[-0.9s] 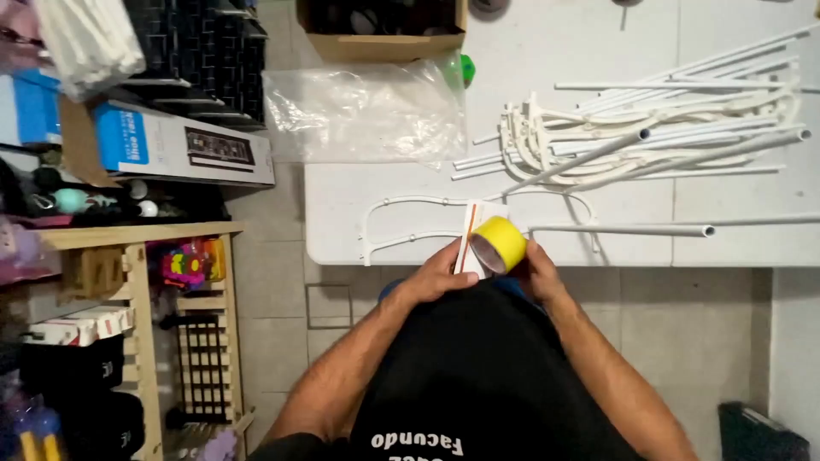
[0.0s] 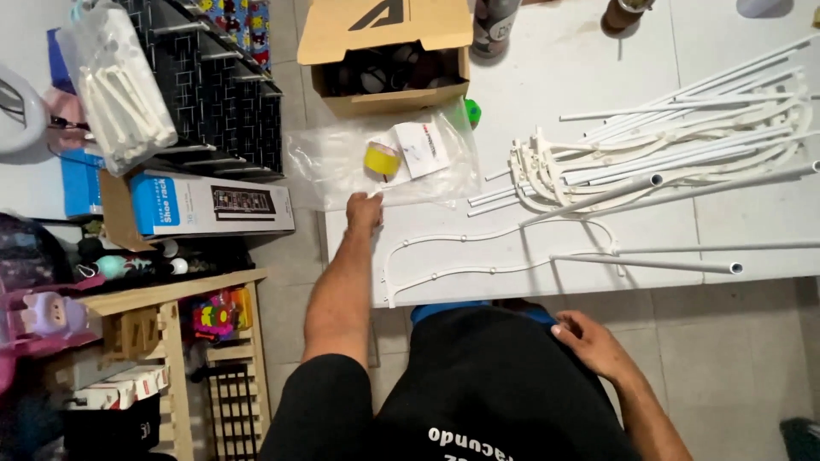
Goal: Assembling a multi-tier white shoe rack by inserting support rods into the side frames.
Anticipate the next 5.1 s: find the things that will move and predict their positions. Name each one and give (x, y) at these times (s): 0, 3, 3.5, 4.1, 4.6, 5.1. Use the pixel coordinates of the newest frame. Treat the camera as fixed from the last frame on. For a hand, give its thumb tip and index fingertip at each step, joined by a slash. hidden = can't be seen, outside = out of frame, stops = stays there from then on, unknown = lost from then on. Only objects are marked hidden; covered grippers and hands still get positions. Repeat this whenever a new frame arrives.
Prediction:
white support rod: hidden (805, 38) outside outside outside outside
white support rod: hidden (683, 59) outside (780, 391) (591, 345) (592, 379)
left hand: (383, 193)/(367, 194) (497, 373)/(495, 376) (451, 335)/(444, 335) (647, 398)/(644, 339) (505, 370)/(509, 375) (466, 319)/(477, 309)
right hand: (553, 327)/(559, 317) (730, 58)/(708, 56) outside outside (718, 411)/(684, 381) (528, 366)/(516, 357)

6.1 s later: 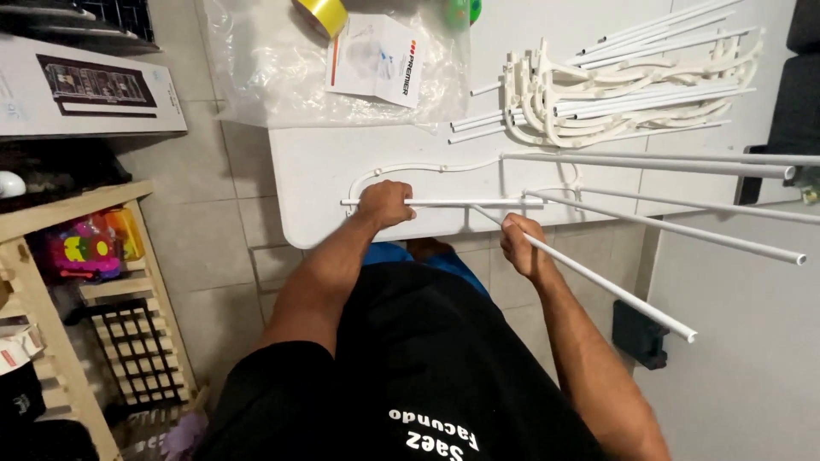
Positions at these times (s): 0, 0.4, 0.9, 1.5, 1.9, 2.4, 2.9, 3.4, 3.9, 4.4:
white support rod: (583, 271) (596, 253) (575, 247) stops
white support rod: (442, 202) (440, 202) (430, 207) (556, 323) (531, 259) (521, 256) (543, 197) (539, 191) (521, 182) (521, 182)
left hand: (410, 211)/(408, 202) (411, 212)/(407, 201) (396, 214)/(388, 209) (440, 244)/(439, 226) (417, 221)/(428, 190) (409, 213)/(419, 189) (407, 204)/(419, 189) (407, 202)/(419, 187) (414, 219)/(423, 191) (427, 274)/(424, 267)
right hand: (505, 223)/(504, 240) (509, 218)/(511, 233) (490, 255)/(501, 235) (480, 268)/(451, 271) (490, 211)/(475, 231) (478, 210)/(471, 232) (484, 177)/(493, 193) (481, 171)/(484, 191) (444, 270)/(448, 247) (550, 305)/(543, 292)

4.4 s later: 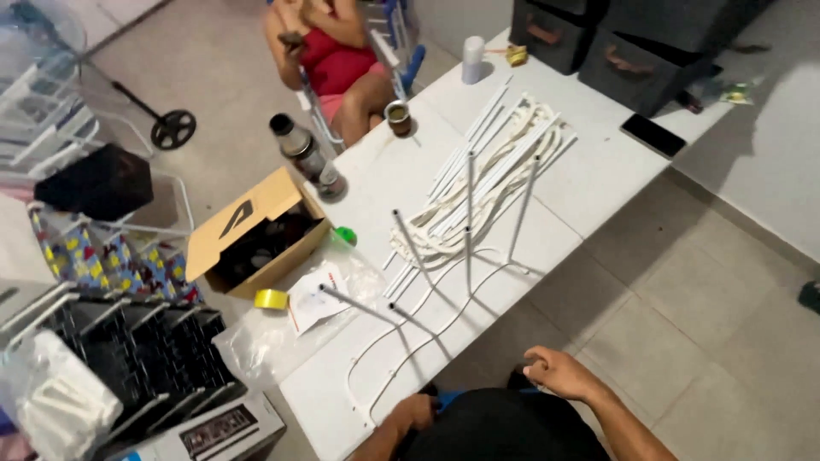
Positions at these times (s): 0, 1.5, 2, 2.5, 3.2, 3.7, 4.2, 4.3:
white support rod: hidden (479, 100) (477, 110) (487, 99) (600, 95) (739, 413) (567, 429) (534, 441)
white support rod: hidden (475, 114) (474, 123) (475, 115) (605, 97) (664, 382) (562, 420) (534, 415)
left hand: (438, 412)/(438, 408) (522, 335)/(523, 343) unknown
right hand: (526, 366)/(525, 359) (530, 145)/(519, 147) (470, 125)/(467, 128) (478, 117)/(469, 122) (587, 112)/(592, 112) outside outside outside

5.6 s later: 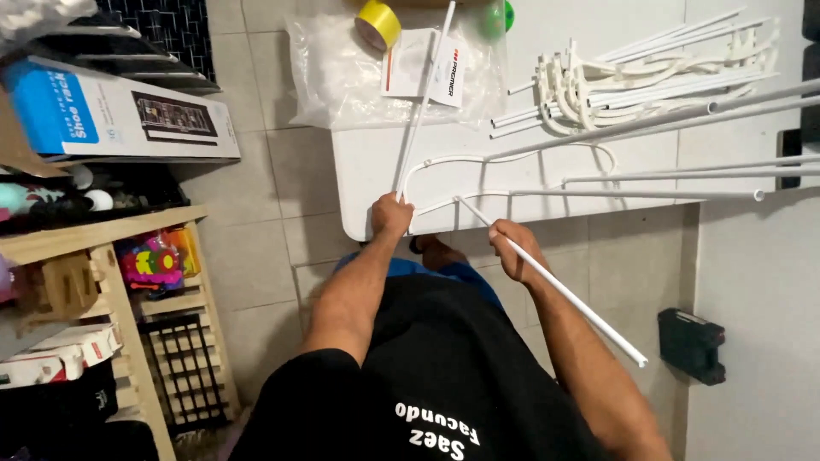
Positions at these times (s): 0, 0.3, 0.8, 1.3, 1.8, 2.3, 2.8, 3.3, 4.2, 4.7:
white support rod: (551, 280) (533, 279) (561, 237) (550, 214) (554, 196) stops
white support rod: (425, 102) (431, 107) (441, 112) (443, 114) (518, 216) (492, 211) (494, 216) (468, 227) (500, 132) (502, 132)
left hand: (406, 207)/(405, 203) (408, 204)/(403, 199) (411, 206)/(404, 200) (412, 207)/(405, 202) (417, 233)/(400, 242) (415, 227)/(423, 210) stops
right hand: (493, 232)/(492, 245) (477, 228)/(482, 241) (486, 205)/(489, 225) (479, 195)/(478, 212) (471, 229)/(450, 211) (470, 191)/(464, 210) (470, 198)/(466, 218) (450, 203)/(452, 223) (469, 134)/(472, 146) (466, 139)/(467, 152)

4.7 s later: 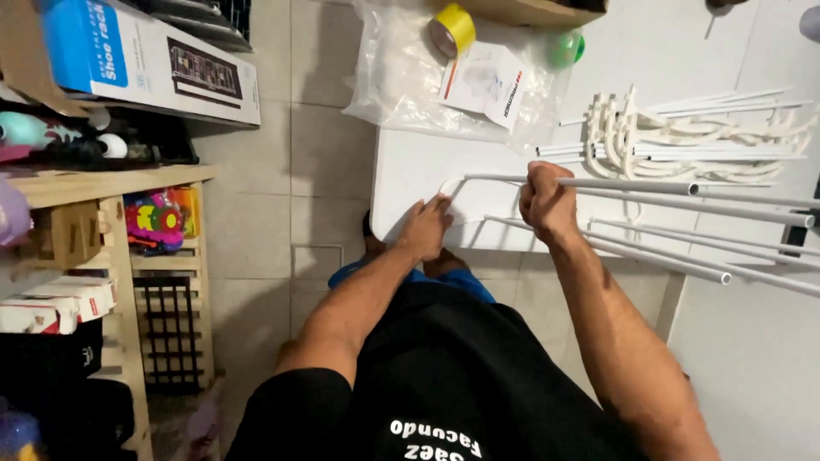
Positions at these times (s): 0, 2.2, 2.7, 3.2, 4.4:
white support rod: (579, 183) (555, 179) stops
white curved plastic side frame: (702, 146) (718, 155) (738, 154) outside outside
right hand: (532, 176)/(531, 190) (706, 173)/(701, 174) (719, 176)/(714, 180) (816, 179)/(815, 163) outside

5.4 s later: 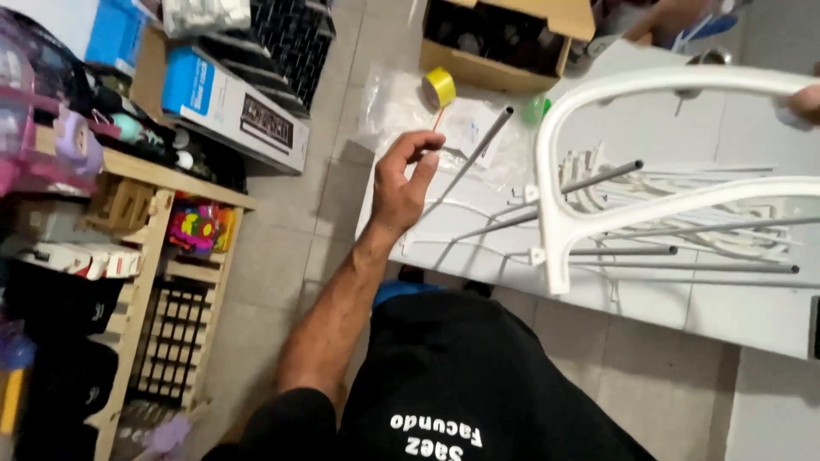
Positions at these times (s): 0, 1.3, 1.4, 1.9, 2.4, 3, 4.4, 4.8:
white curved plastic side frame: (717, 141) (665, 148) (667, 151) (655, 175) (645, 180) (641, 189) (641, 203) (668, 202)
left hand: (435, 151)/(444, 138) (504, 131)/(515, 121) (496, 114)/(508, 142) (501, 111)/(513, 131) (538, 241)/(544, 197) (542, 233)/(575, 219) (544, 218)/(563, 209) (555, 291)/(576, 273)
right hand: (777, 95)/(788, 95) (635, 119)/(690, 132) (637, 125)/(693, 137) (636, 149)/(690, 164) (624, 146)/(676, 163) (627, 163)/(681, 185) (640, 176)/(670, 190) (670, 183)/(668, 163)

